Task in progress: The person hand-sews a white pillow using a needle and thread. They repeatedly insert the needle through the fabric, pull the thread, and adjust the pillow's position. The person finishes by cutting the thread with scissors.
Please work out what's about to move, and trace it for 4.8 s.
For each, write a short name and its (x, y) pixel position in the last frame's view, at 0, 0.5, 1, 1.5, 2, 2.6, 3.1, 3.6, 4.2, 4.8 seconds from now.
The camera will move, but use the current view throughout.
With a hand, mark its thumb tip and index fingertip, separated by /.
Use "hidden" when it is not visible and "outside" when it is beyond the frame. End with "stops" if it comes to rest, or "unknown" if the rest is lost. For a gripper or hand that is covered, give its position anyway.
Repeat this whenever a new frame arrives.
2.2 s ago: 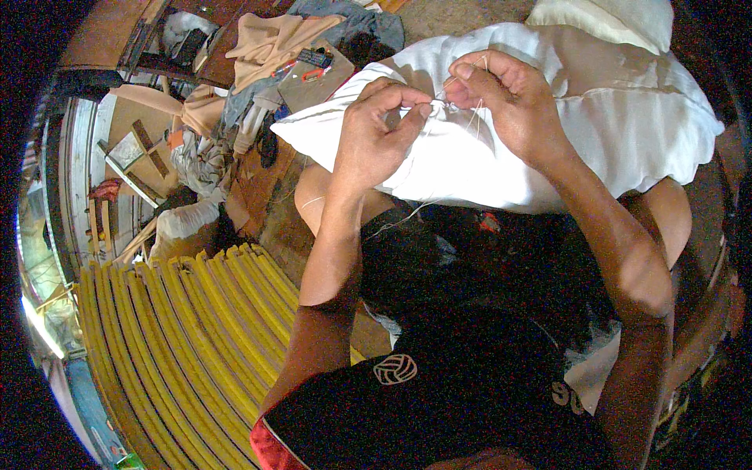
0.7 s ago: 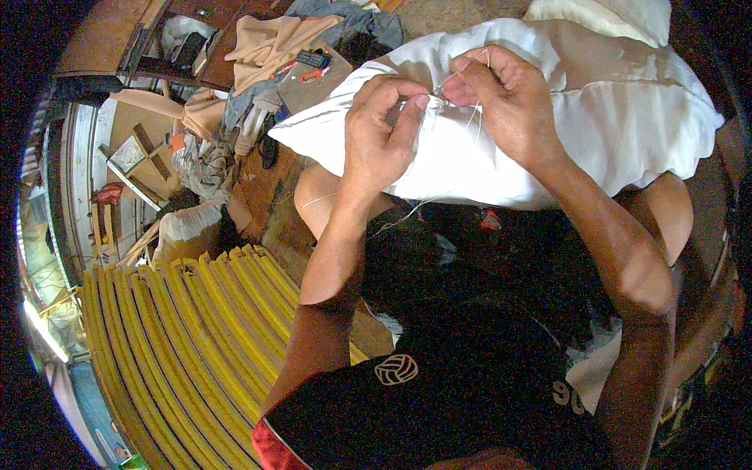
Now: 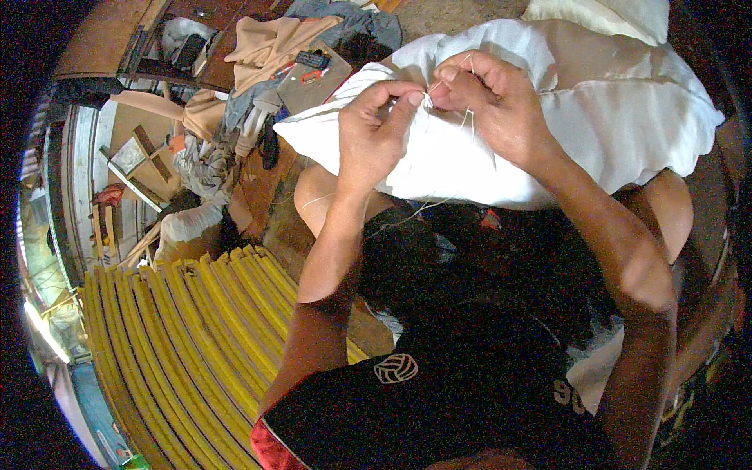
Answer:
large white pillow: (517, 115) (516, 114) (515, 114) (514, 115) (515, 115) (515, 115) (517, 114) (522, 115) (510, 107) (503, 106)
needle with white thread: (432, 92) (435, 82) (430, 88) (429, 92) (429, 102) (429, 100) (428, 94) (353, 111) (158, 257) (385, 105)
left hand: (417, 100)/(415, 97) (413, 104)/(411, 92) (411, 109)/(408, 96) (409, 106)/(404, 88) (416, 110)/(413, 98) (418, 105)/(416, 97) (426, 103)/(419, 92) (347, 123)/(343, 118) (137, 268)/(141, 273) (382, 114)/(379, 97)
right hand: (445, 75)/(438, 78) (455, 61)/(445, 65) (453, 63)/(443, 65) (447, 73)/(441, 72) (448, 74)/(442, 76) (449, 71)/(444, 76) (455, 72)/(446, 73) (472, 59)/(469, 62) (466, 55)/(460, 55) (461, 72)/(458, 67)

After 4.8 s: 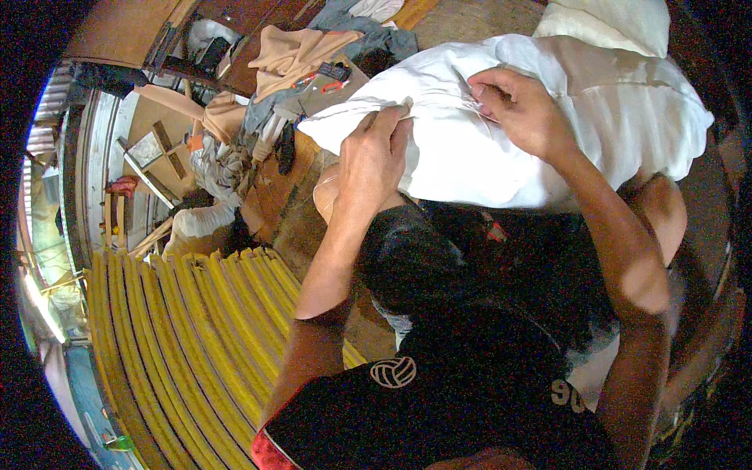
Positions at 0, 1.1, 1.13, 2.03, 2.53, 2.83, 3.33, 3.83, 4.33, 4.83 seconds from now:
large white pillow: (517, 123) (512, 123) (515, 125) (509, 134) (514, 131) (516, 132) (516, 133) (515, 132) (514, 136) (525, 141)
needle with white thread: (408, 116) (218, 241) (216, 245) (405, 175) (357, 185) (361, 189) (357, 195) (367, 195) (346, 168) (490, 91)
left hand: (404, 125)/(402, 108) (202, 246)/(197, 241) (202, 252)/(198, 248) (413, 179)/(408, 161) (350, 196)/(357, 194) (353, 201)/(358, 199) (347, 205)/(355, 205) (360, 209)/(365, 205) (359, 163)/(355, 149) (472, 97)/(474, 93)
right hand: (479, 89)/(476, 85) (487, 88)/(483, 79) (486, 89)/(482, 80) (506, 74)/(499, 75) (547, 72)/(539, 62) (466, 92)/(468, 81) (530, 41)/(524, 44) (471, 81)/(473, 74) (515, 78)/(519, 76) (518, 69)/(520, 67)

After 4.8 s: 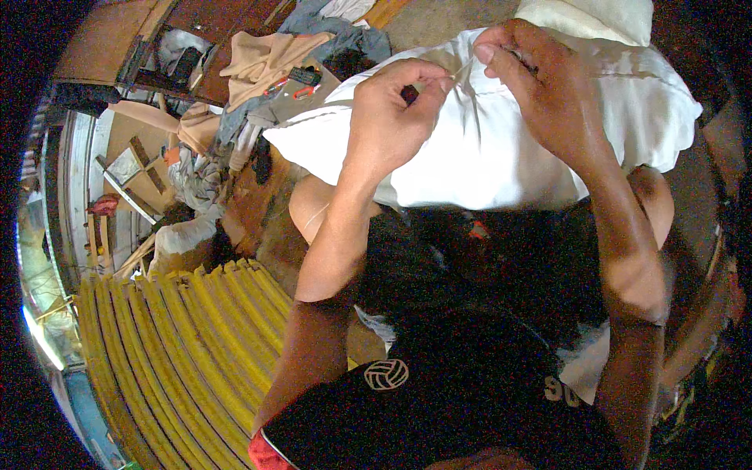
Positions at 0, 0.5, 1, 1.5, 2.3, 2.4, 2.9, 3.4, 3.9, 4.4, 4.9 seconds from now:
needle with white thread: (458, 73) (427, 75) (391, 64) (410, 69) (407, 79) (409, 72) (406, 87) (432, 81) (428, 78) (427, 71) (430, 69)
left hand: (440, 81)/(442, 78) (415, 73)/(416, 77) (343, 69)/(363, 68) (392, 82)/(406, 66) (391, 80)/(400, 77) (382, 76)/(390, 74) (390, 80)/(396, 81) (423, 85)/(421, 73) (413, 81)/(411, 79) (409, 75)/(407, 75) (416, 77)/(409, 69)
right hand: (486, 47)/(488, 46) (440, 74)/(441, 62) (453, 73)/(452, 65) (469, 44)/(462, 35) (440, 79)/(440, 69) (451, 71)/(451, 64) (439, 89)/(429, 67) (443, 82)/(440, 72) (446, 79)/(441, 69) (457, 74)/(455, 68) (453, 68)/(449, 64)

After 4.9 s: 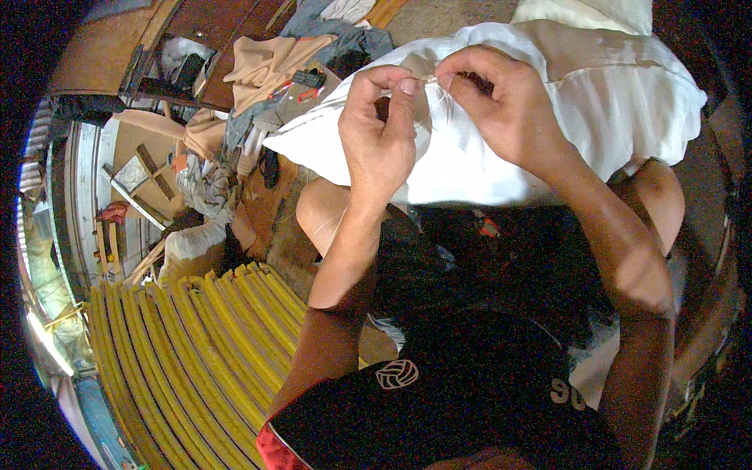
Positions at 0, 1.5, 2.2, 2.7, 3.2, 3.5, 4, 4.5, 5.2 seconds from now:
large white pillow: (499, 115) (499, 115) (499, 115) (499, 115) (499, 115) (499, 115) (499, 115) (499, 115) (486, 126)
needle with white thread: (428, 80) (428, 81) (422, 83) (439, 73) (468, 65) (519, 58) (527, 67) (500, 56) (422, 126)
left hand: (414, 88)/(407, 80) (412, 85)/(400, 67) (410, 89)/(401, 72) (407, 85)/(398, 70) (420, 82)/(411, 70) (424, 90)/(420, 76) (432, 104)/(430, 96) (404, 113)/(403, 102) (369, 162)/(367, 157)
right hand: (449, 80)/(445, 74) (438, 86)/(431, 70) (438, 85)/(438, 78) (486, 58)/(477, 56) (530, 26)/(522, 31) (556, 18)/(538, 20) (551, 29)/(522, 18) (540, 47)/(518, 34) (475, 95)/(476, 90)

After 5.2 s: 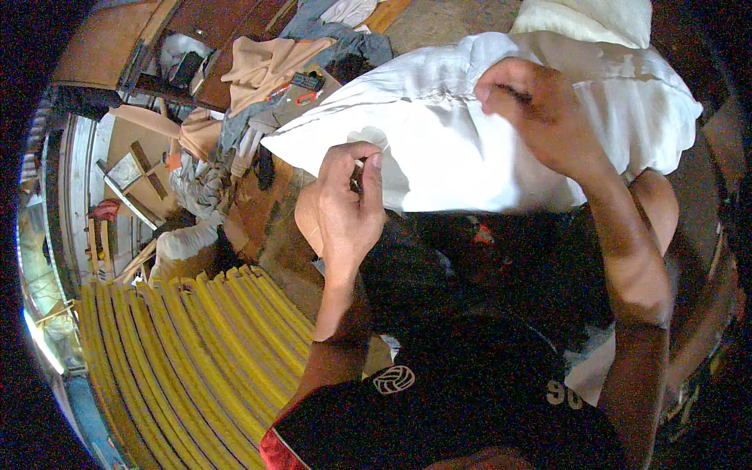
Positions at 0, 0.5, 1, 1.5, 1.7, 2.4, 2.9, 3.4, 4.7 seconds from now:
needle with white thread: (429, 123) (465, 91) (450, 79) (437, 86) (433, 88) (428, 103) (426, 97) (466, 99) (402, 181)
left hand: (373, 160)/(371, 154) (436, 112)/(438, 90) (434, 98)/(432, 93) (424, 97)/(424, 91) (412, 93)/(416, 93) (410, 98)/(417, 100) (404, 96)/(409, 98) (384, 109)/(377, 99) (392, 201)/(391, 195)
right hand: (485, 94)/(484, 89) (493, 86)/(482, 89) (481, 66)/(479, 63) (457, 85)/(451, 77) (461, 83)/(452, 77) (453, 97)/(438, 78) (450, 103)/(440, 95) (477, 75)/(461, 79) (451, 92)/(456, 78)

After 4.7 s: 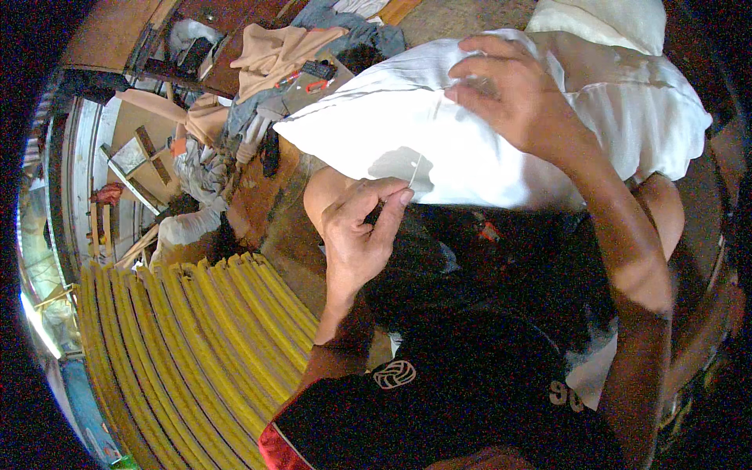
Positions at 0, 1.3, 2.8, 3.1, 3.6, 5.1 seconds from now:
large white pillow: (508, 122) (507, 123) (517, 119) (518, 116) (508, 112) (492, 106)
needle with white thread: (414, 174) (489, 80) (398, 66) (436, 62) (352, 166) (357, 218)
left hand: (403, 193)/(402, 187) (391, 169)/(389, 152) (363, 44)/(366, 41) (385, 77)/(381, 69) (332, 192)/(325, 187) (331, 252)/(329, 242)
right hand: (465, 88)/(471, 74) (480, 50)/(469, 54) (441, 103)/(439, 80) (498, 42)/(479, 49) (457, 55)/(459, 59) (444, 57)/(434, 51)

